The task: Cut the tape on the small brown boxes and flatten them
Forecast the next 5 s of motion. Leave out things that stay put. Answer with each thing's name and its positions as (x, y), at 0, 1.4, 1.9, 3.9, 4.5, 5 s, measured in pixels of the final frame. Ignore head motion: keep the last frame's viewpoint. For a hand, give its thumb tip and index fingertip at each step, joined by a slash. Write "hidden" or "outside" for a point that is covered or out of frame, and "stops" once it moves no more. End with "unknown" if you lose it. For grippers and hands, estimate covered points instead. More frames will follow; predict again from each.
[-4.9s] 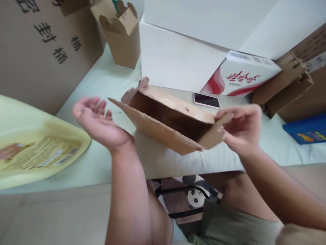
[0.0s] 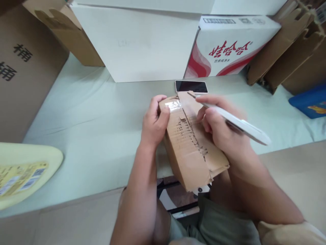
small brown cardboard box: (190, 142) (188, 144) (190, 144) (178, 113) (174, 104) (175, 111)
white utility knife: hidden (214, 126) (240, 130) hidden hidden hidden
left hand: (168, 106)/(168, 101) (166, 108)/(165, 102) (163, 104)/(167, 100) (119, 91)/(125, 87) (141, 99)/(142, 99) (146, 107)/(142, 101)

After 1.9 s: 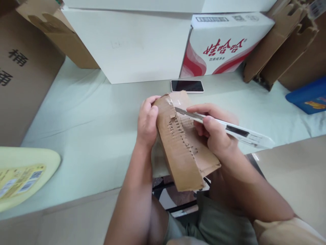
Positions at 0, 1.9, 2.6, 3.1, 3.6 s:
small brown cardboard box: (184, 143) (172, 113) (168, 104) (170, 110) (164, 112)
left hand: (156, 105)/(161, 101) (113, 93)/(119, 89) (134, 100)/(136, 100) (140, 108)/(136, 102) (131, 99)/(133, 105)
right hand: (200, 113)/(182, 113) (191, 138)/(184, 119) (188, 121)/(194, 111) (212, 107)/(203, 108) (211, 107)/(206, 110)

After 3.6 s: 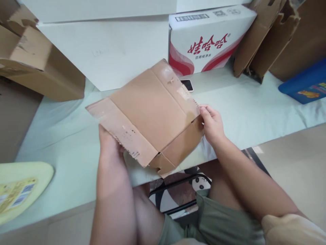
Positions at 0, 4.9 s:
small brown cardboard box: (150, 117) (268, 38)
left hand: (114, 107)/(119, 113) (71, 122)/(83, 122)
right hand: (197, 107)/(195, 111) (250, 77)/(259, 69)

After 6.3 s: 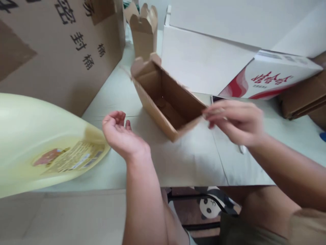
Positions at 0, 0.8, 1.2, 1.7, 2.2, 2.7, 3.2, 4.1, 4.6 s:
small brown cardboard box: (167, 99) (258, 120) (259, 122) (258, 122) (261, 122) (257, 125) (261, 105) (248, 143) (248, 143)
white utility knife: (242, 148) (242, 148) (242, 148) (242, 148) (242, 148) (242, 148) (241, 142) (240, 133) (302, 122)
left hand: (112, 118)/(118, 115) (215, 98)/(203, 99) (209, 101)/(207, 97) (212, 101)/(208, 99) (211, 100)/(205, 98) (215, 111)/(219, 106) (203, 105)/(200, 124) (220, 115)/(210, 104) (223, 114)/(213, 104)
right hand: (215, 120)/(201, 126) (252, 154)/(261, 136) (251, 155)/(260, 139) (251, 155)/(259, 139) (270, 155)/(275, 132) (275, 156)/(267, 133) (270, 166)/(253, 134) (236, 139)/(237, 130) (292, 139)/(285, 126)

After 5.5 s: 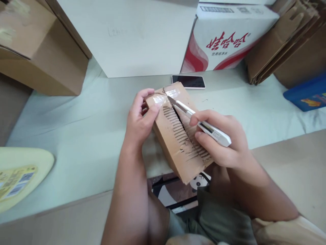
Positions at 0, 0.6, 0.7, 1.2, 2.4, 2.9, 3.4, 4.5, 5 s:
small brown cardboard box: (178, 133) (178, 135) (177, 134) (178, 135) (158, 141) (166, 128) (178, 109) (182, 100) (183, 119)
white utility knife: (200, 122) (206, 124) (202, 125) (207, 129) (223, 101) (188, 113) hidden hidden hidden
left hand: (159, 104)/(156, 93) (151, 96)/(151, 96) (155, 97)/(151, 96) (152, 97)/(150, 98) (125, 95)/(126, 111) unknown
right hand: (196, 134)/(191, 132) (203, 138)/(199, 135) (201, 138)/(195, 134) (208, 141)/(205, 142) (215, 113)/(216, 104) (192, 121)/(187, 126) (200, 127)/(191, 107) (219, 103)/(212, 113) (226, 101)/(216, 109)

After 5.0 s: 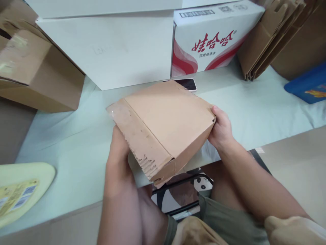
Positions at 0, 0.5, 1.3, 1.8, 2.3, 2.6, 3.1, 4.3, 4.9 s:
small brown cardboard box: (163, 129) (157, 125) (143, 105) (237, 69) outside (281, 29) (281, 29) hidden hidden
small brown cardboard box: (41, 71) (41, 71) (41, 71) (41, 71) (41, 71) (41, 71) (41, 71) (44, 93) (139, 137)
right hand: (211, 105)/(205, 113) (208, 103)/(204, 109) (191, 120)/(192, 125) unknown

